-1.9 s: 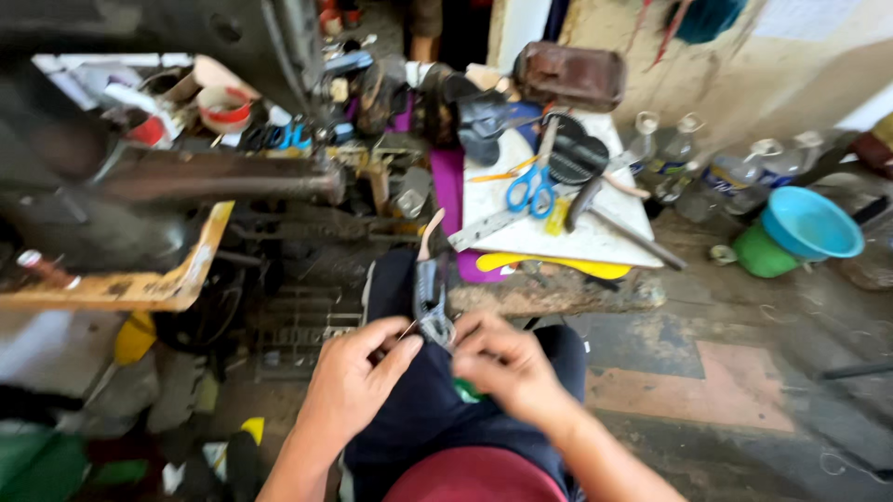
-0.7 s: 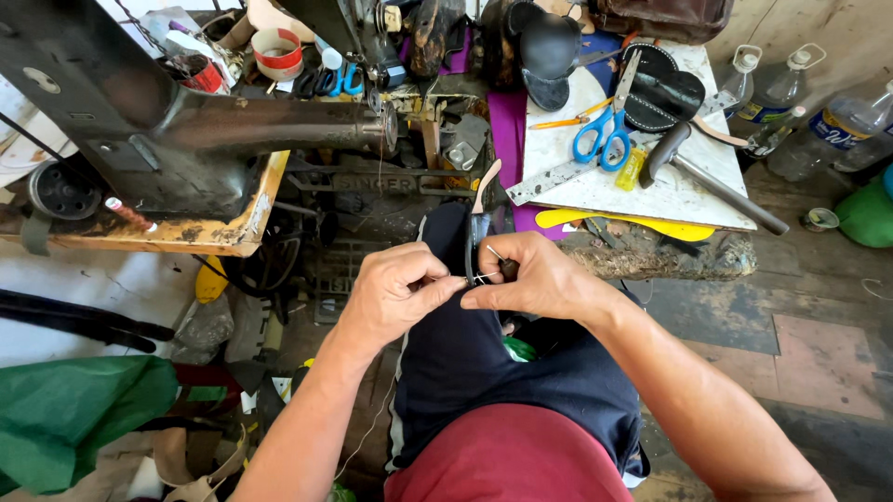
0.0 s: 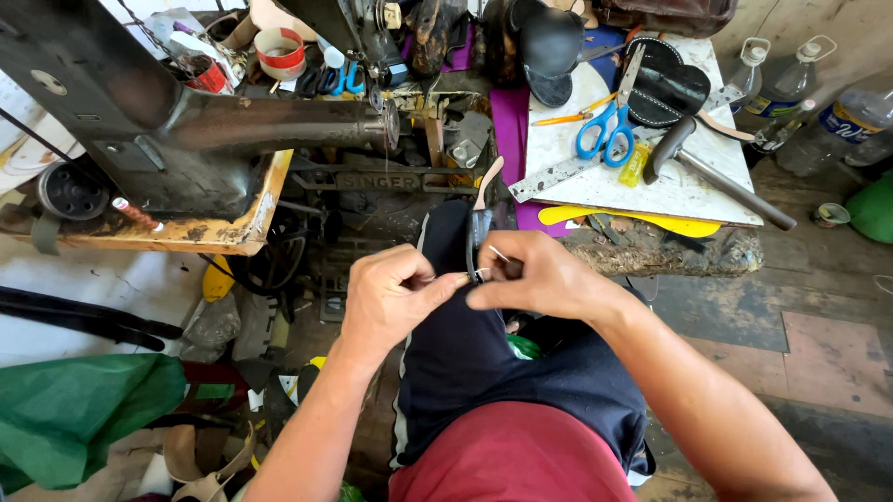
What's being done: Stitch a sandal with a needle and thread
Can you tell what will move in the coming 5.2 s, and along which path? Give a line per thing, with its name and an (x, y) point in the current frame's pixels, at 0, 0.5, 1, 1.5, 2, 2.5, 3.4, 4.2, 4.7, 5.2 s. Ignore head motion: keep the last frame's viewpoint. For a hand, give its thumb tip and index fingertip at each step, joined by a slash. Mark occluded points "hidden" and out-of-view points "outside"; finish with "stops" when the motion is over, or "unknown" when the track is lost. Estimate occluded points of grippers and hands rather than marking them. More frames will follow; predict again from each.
stitching awl needle with dark handle: (509, 265) (515, 271) (522, 278) (518, 272) (515, 275) (512, 279) hidden hidden hidden (556, 281)
white thread: (479, 272) (516, 279) (627, 251) (627, 251) (627, 251) (627, 251) (629, 257) (628, 255) (503, 278) (490, 291)
left hand: (462, 274)/(421, 293) (440, 287)/(434, 268) (480, 290)/(467, 262) (486, 289)/(479, 265) (475, 287)/(467, 271) (475, 316)/(459, 265) (467, 290)/(473, 273) (479, 299)/(488, 260) (435, 286)/(446, 251) (424, 283)/(432, 260)
right hand: (469, 301)/(486, 281) (575, 270)/(562, 241) (503, 285)/(480, 269) (496, 280)/(486, 275) (485, 286)/(491, 282) (493, 285)/(487, 280) (488, 280)/(491, 291) (483, 278)/(479, 284) (551, 260)/(550, 265) (518, 285)/(517, 282)

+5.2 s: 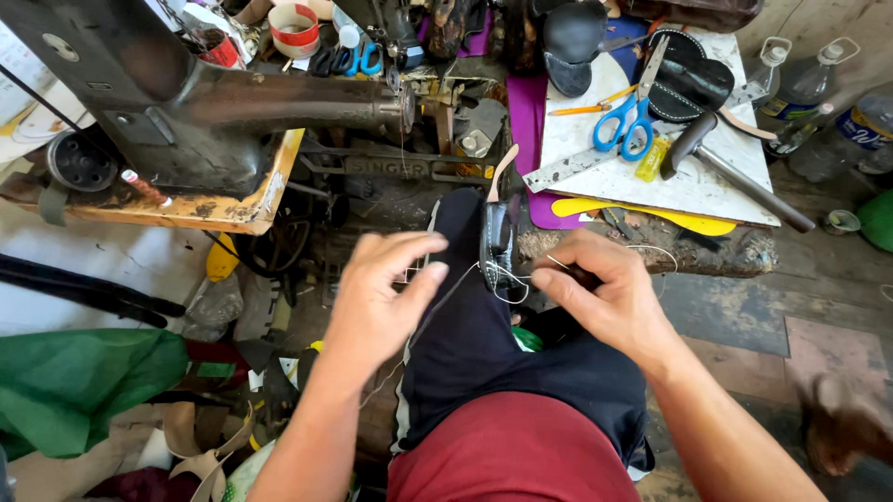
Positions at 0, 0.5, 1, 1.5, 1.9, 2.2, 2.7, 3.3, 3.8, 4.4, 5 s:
stitching awl needle with dark handle: (573, 272) (539, 270) (536, 277) (534, 284) (532, 289) (562, 249) hidden hidden (527, 245) (526, 247) (534, 255)
white thread: (502, 280) (504, 275) (525, 293) (465, 274) (491, 272) (474, 258) (453, 252) (471, 259) (479, 260) (499, 251) (470, 257)
left hand: (439, 267)/(448, 244) (489, 285)/(478, 259) (449, 276)/(448, 258) (437, 271)/(448, 247) (479, 274)/(481, 274) (434, 267)/(439, 274) (316, 221)/(330, 225) (454, 260)/(463, 275) (468, 262)/(470, 247) (481, 256)/(430, 258) (479, 265)/(428, 261)
right hand: (534, 274)/(533, 271) (539, 278)/(539, 313) (576, 337)/(572, 338) (592, 290)/(584, 270) (498, 290)/(498, 290) (546, 263)/(530, 270) (570, 213)/(566, 250) (494, 291)/(500, 257) (493, 286)/(514, 256) (485, 285)/(519, 261) (494, 291)/(506, 269)

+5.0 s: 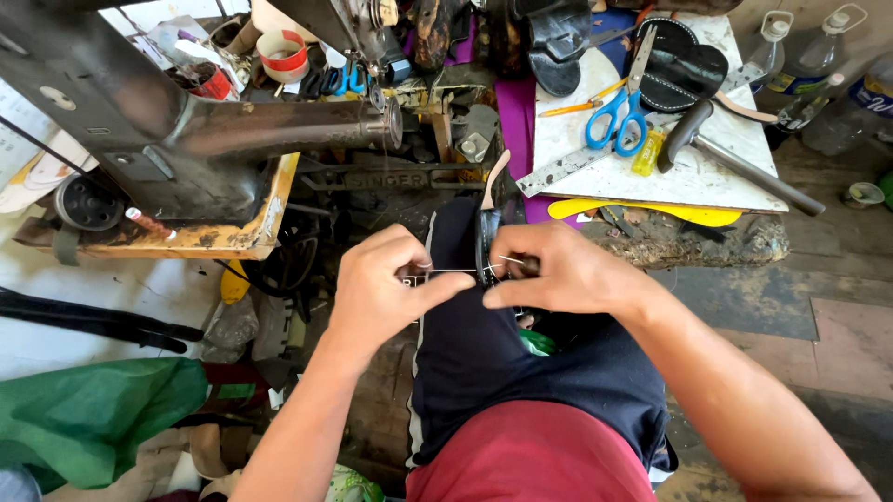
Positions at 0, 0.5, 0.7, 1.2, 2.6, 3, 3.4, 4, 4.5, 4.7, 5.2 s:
black leather sandal piece with tan strap: (487, 241) (498, 245) (496, 240) (492, 242) (486, 268) (493, 266) stops
stitching awl needle with dark handle: (525, 262) (520, 264) (519, 264) (520, 263) hidden hidden hidden hidden (530, 312) (566, 377) (527, 335)
white thread: (458, 271) (477, 274) (498, 270) (498, 270) (432, 311) (478, 310) (476, 314) (475, 304) (494, 311) (510, 344) (498, 328)
left hand: (469, 277)/(418, 277) (466, 292)/(459, 262) (487, 290)/(474, 256) (481, 290)/(474, 258) (371, 283)/(375, 290) (478, 322)/(482, 302) (485, 319)/(480, 311) (432, 302)/(430, 308) (461, 306)/(453, 289) (493, 307)/(475, 311) (489, 308)/(470, 324)
right hand: (487, 302)/(498, 278) (550, 259)/(538, 246) (519, 268)/(506, 262) (505, 268)/(491, 274) (495, 305)/(498, 310) (501, 305)/(505, 309) (494, 306)/(490, 306) (543, 308)/(546, 315) (507, 324)/(515, 305) (524, 393)/(531, 396) (510, 333)/(501, 326)

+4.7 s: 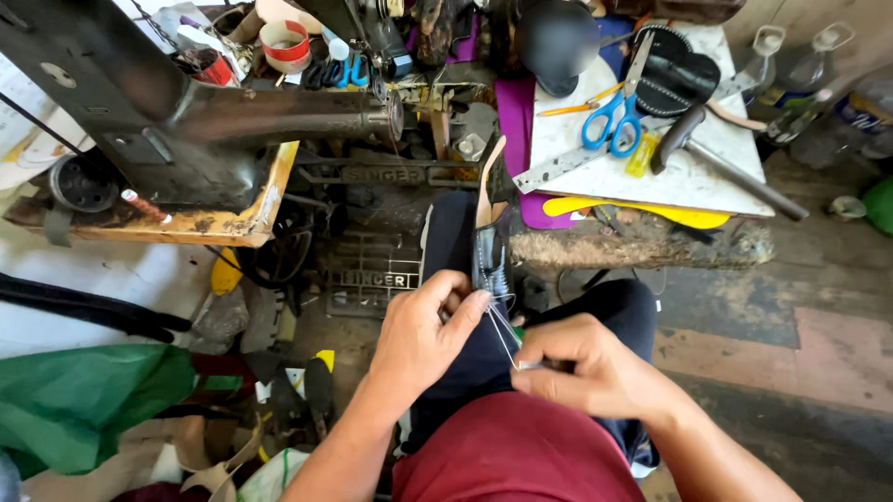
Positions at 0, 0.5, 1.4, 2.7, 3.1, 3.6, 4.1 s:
stitching awl needle with dark handle: (555, 365) (518, 327) (533, 310) (595, 363) (663, 311) (634, 292) (586, 261)
white thread: (502, 332) (490, 318) (496, 302) (513, 321) (535, 307) (483, 300) (471, 292)
left hand: (486, 297)/(468, 302) (482, 298)/(463, 314) (478, 294)/(474, 287) (453, 286)/(456, 281) (387, 292)/(394, 273) (479, 307)/(467, 311) (386, 287)/(400, 311)
right hand: (514, 379)/(521, 383) (501, 324)/(493, 318) (496, 312)/(497, 296) (572, 361)/(566, 365) (661, 320)/(656, 307) (493, 316)/(496, 310) (578, 267)/(569, 278)

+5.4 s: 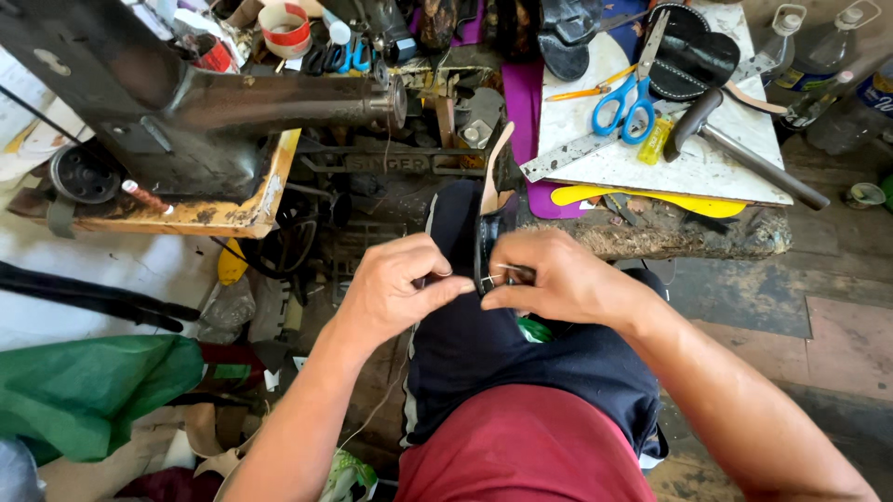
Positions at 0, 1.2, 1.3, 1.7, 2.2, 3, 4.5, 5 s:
stitching awl needle with dark handle: (516, 272) hidden hidden hidden (518, 274) hidden (569, 310) (517, 293)
white thread: (493, 278) (498, 288) (498, 288) (468, 295) (444, 300) (465, 284) (492, 289) (484, 288)
left hand: (473, 282)/(441, 288) (491, 294)/(488, 267) (487, 291)/(486, 266) (479, 297)/(480, 269) (355, 287)/(354, 286) (451, 277)/(461, 268) (413, 278)/(408, 265) (476, 290)/(478, 281)
right hand: (482, 303)/(493, 283) (501, 287)/(499, 287) (500, 290)/(505, 288) (490, 279)/(488, 285) (496, 279)/(492, 281) (489, 287)/(494, 301) (528, 308)/(529, 313) (490, 289)/(488, 287)

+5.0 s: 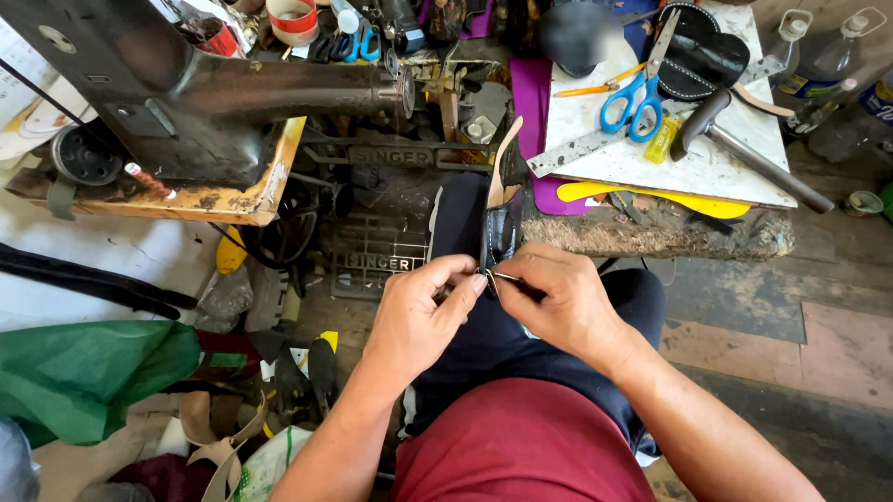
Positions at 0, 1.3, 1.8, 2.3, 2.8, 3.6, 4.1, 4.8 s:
stitching awl needle with dark handle: (520, 284) (545, 290) (547, 295) (564, 267) (585, 234) (530, 251) (535, 258) (546, 275)
white thread: (488, 279) (504, 300) (498, 300) (487, 278) (476, 266) (495, 266) (497, 266) (502, 274)
left hand: (480, 281)/(482, 272) (479, 290)/(487, 271) (477, 284)/(481, 285) (479, 283)/(483, 284) (440, 270)/(448, 276) (477, 269)/(449, 272) (480, 270)/(428, 274) (490, 287)/(482, 254)
right hand: (494, 280)/(492, 278) (516, 292)/(511, 274) (523, 303)/(515, 313) (500, 303)/(502, 297) (571, 240)/(564, 248) (491, 285)/(521, 264) (500, 287)/(522, 268) (521, 281)/(507, 266)

